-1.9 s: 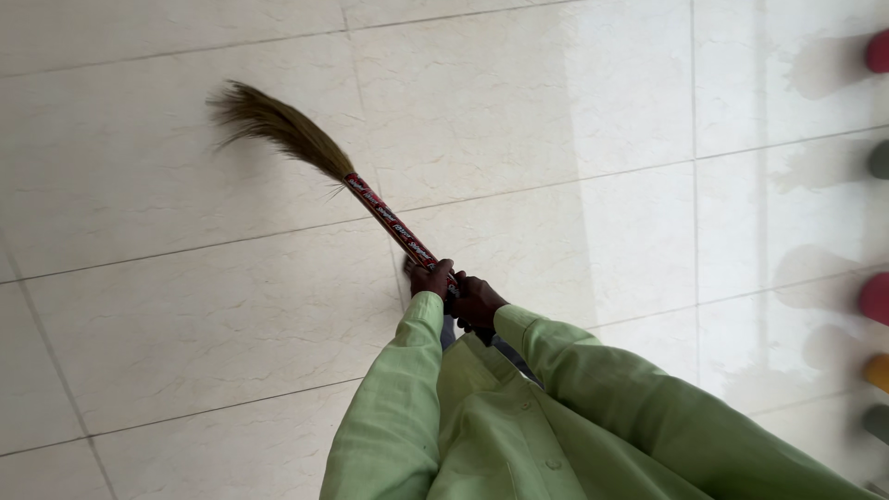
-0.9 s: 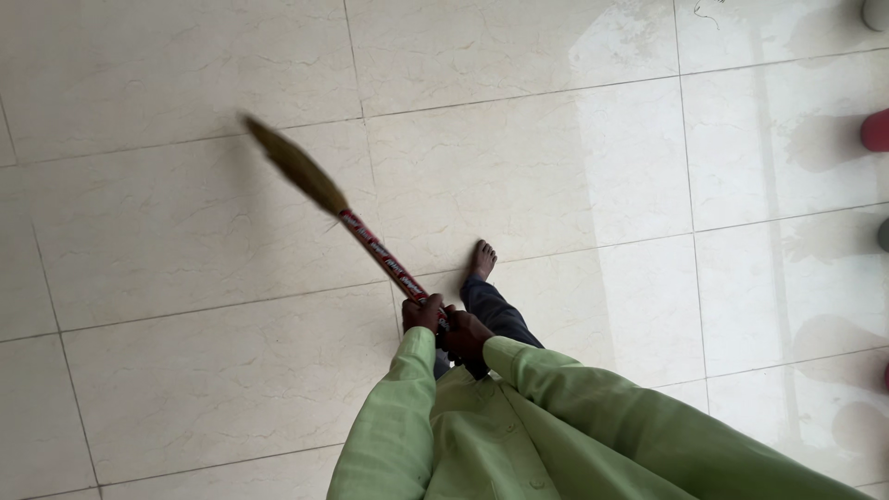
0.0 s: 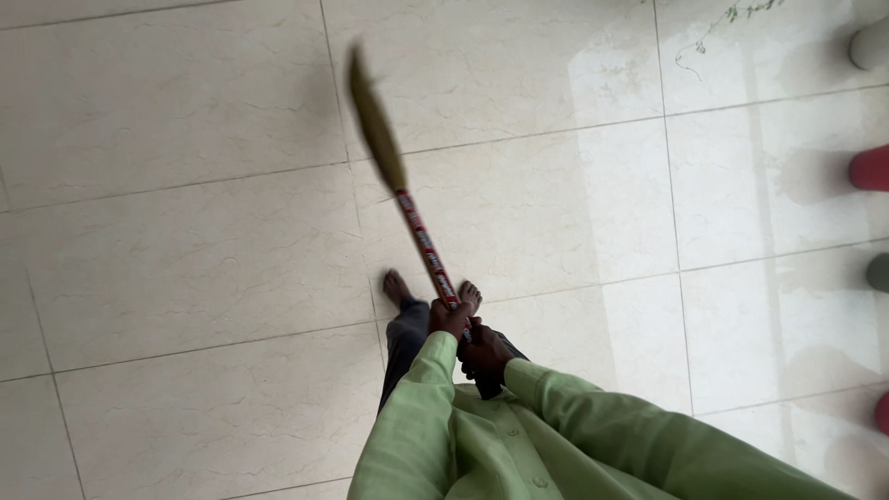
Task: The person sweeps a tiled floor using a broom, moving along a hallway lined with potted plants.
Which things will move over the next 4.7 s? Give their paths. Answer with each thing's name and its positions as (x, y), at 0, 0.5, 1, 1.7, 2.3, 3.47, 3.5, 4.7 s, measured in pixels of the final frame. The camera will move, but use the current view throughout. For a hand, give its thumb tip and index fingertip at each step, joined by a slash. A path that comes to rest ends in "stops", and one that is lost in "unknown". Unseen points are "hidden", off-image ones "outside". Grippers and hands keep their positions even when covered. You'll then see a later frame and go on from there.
grass broom with red patterned handle: (406, 203) (399, 204) (435, 114) (349, 115) outside outside outside outside
left hand: (470, 300)/(460, 298) (468, 283)/(460, 283) (450, 235)/(440, 233) (413, 198)/(388, 196) (422, 112)/(410, 122) (404, 51)/(393, 64) (395, 48)/(384, 62) outside
right hand: (456, 346)/(458, 341) (450, 317)/(453, 322) (426, 268)/(424, 270) (391, 227)/(393, 227) (398, 128)/(402, 127) (384, 84)/(394, 87) (378, 80)/(388, 83) outside

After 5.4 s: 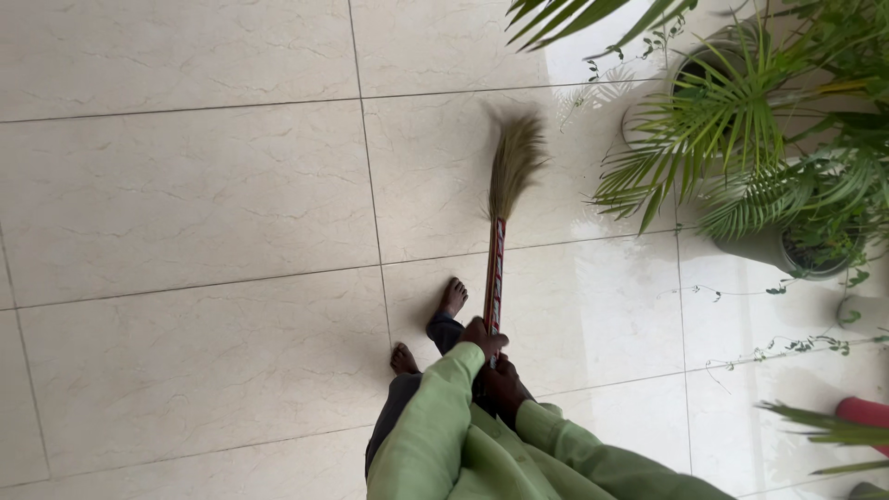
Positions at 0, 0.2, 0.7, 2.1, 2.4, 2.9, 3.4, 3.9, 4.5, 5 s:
grass broom with red patterned handle: (499, 228) (462, 197) (337, 225) (409, 112) (401, 48) (294, 27) outside outside outside outside
left hand: (505, 339)/(485, 329) (487, 315)/(475, 307) (436, 281)/(427, 290) (433, 218)/(412, 217) (421, 169)/(405, 171) (397, 108)/(393, 126) (448, 75)/(418, 61) (379, 19)/(374, 34) outside outside
right hand: (480, 363)/(477, 364) (465, 348)/(464, 347) (437, 321)/(439, 320) (399, 234)/(398, 237) (391, 189)/(389, 194) (387, 107)/(389, 108) (416, 96)/(415, 101) (365, 6)/(375, 16) outside outside

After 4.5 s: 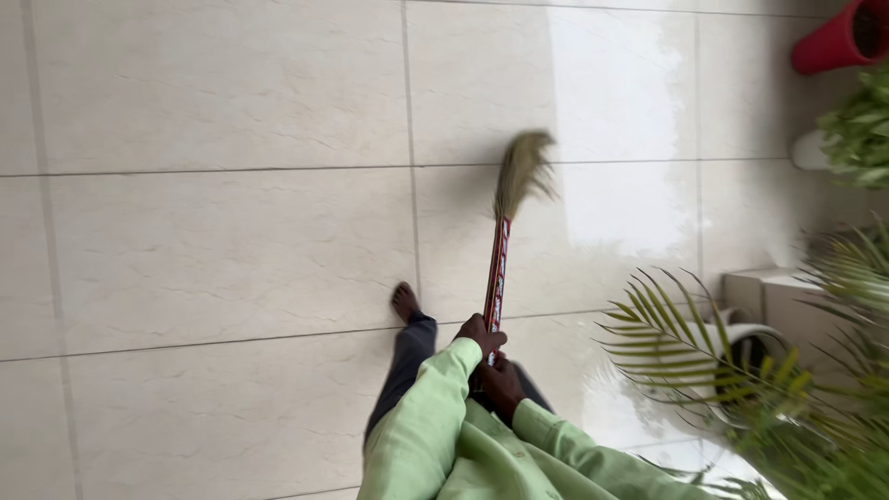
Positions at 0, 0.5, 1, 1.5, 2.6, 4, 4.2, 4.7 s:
grass broom with red patterned handle: (503, 229) (341, 208) (522, 138) (406, 83) outside outside outside outside
left hand: (501, 336)/(482, 328) (435, 273)/(423, 279) (528, 237)/(502, 236) (479, 186)/(465, 196) (435, 70)/(415, 76) outside outside/(484, 9) outside
right hand: (475, 361)/(473, 362) (436, 311)/(437, 307) (505, 249)/(499, 254) (478, 210)/(480, 211) (428, 72)/(431, 79) outside outside outside

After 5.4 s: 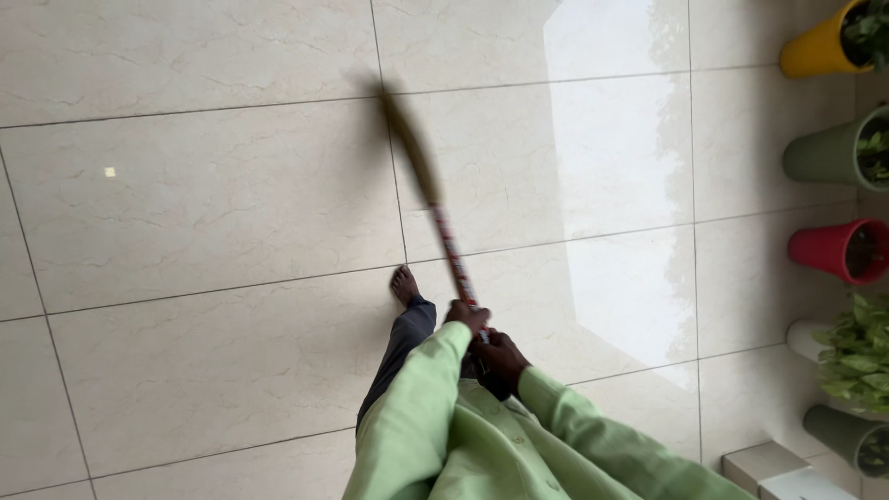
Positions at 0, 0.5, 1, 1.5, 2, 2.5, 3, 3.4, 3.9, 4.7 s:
grass broom with red patterned handle: (439, 217) (435, 159) (388, 137) (521, 63) (353, 48) outside outside outside outside outside
left hand: (487, 310)/(464, 308) (475, 274)/(460, 270) (471, 219)/(457, 229) (525, 182)/(508, 184) (451, 131)/(440, 145) (473, 90)/(454, 99) (393, 28)/(384, 47) (474, 9)/(457, 22) outside outside
right hand: (468, 340)/(468, 345) (455, 307)/(459, 306) (468, 243)/(467, 244) (503, 205)/(498, 213) (452, 133)/(457, 135) (437, 85)/(434, 93) (384, 26)/(388, 33) outside/(444, 3) outside outside

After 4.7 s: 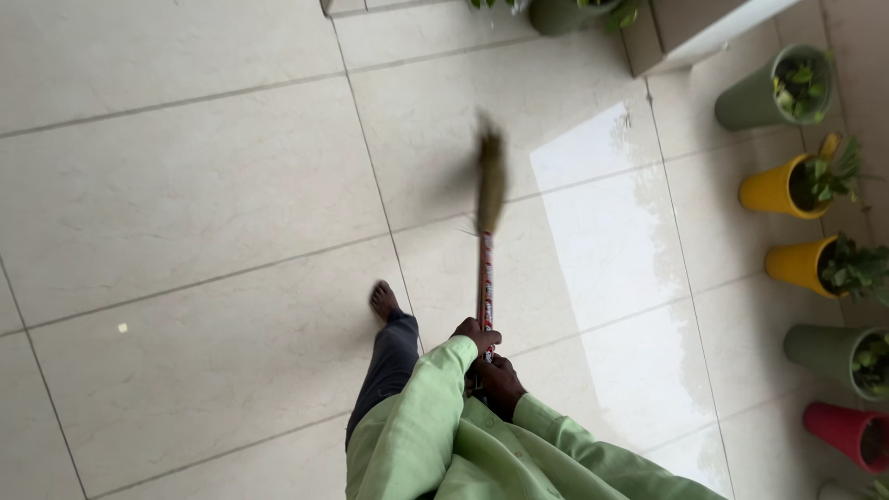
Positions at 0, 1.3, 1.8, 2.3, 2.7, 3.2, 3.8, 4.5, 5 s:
grass broom with red patterned handle: (486, 242) (505, 155) (351, 122) (480, 93) (470, 39) (434, 49) (549, 73) (589, 112) (552, 102)
left hand: (498, 338)/(478, 335) (506, 259)/(483, 257) (439, 207)/(434, 218) (485, 201)/(474, 205) (470, 162)/(457, 163) (459, 157)/(450, 166) (512, 183)/(494, 179) (533, 197)/(515, 189) (517, 194)/(495, 190)
right hand: (473, 364)/(469, 368) (478, 276)/(473, 282) (442, 228)/(444, 229) (466, 196)/(464, 203) (446, 158)/(448, 163) (445, 150)/(446, 161) (503, 165)/(499, 170) (533, 167)/(525, 171) (524, 167)/(516, 174)

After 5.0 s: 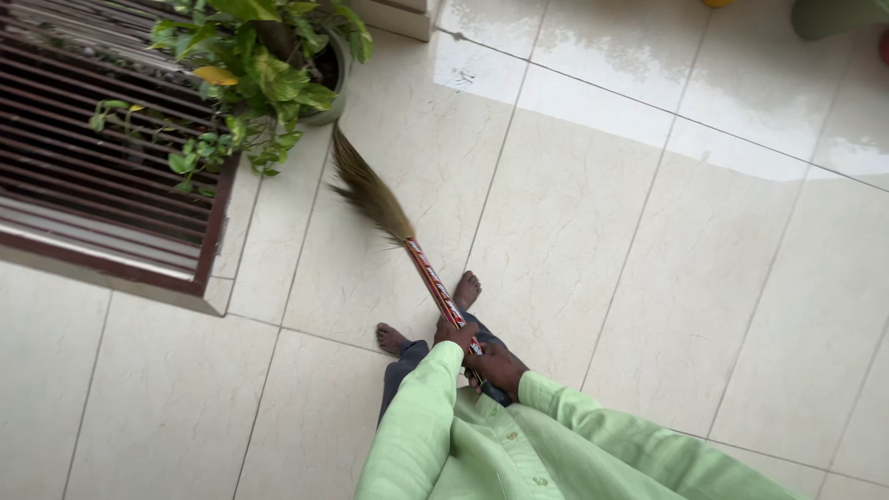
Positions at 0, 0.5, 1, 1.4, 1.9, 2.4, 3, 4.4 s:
grass broom with red patterned handle: (414, 247) (433, 200) (464, 216) (438, 162) (442, 180) (398, 124) (513, 139) (480, 140)
left hand: (476, 326)/(460, 330) (477, 314)/(453, 308) (477, 315)/(456, 298) (423, 292)/(404, 275) (418, 283)/(402, 267) (409, 248)/(387, 240) (460, 254)/(449, 237) (428, 227)/(414, 216)
right hand: (462, 360)/(464, 365) (460, 350)/(459, 346) (452, 335)/(451, 339) (385, 307)/(387, 305) (377, 288)/(376, 290) (376, 262)/(378, 260) (430, 258)/(434, 257) (399, 211)/(397, 217)

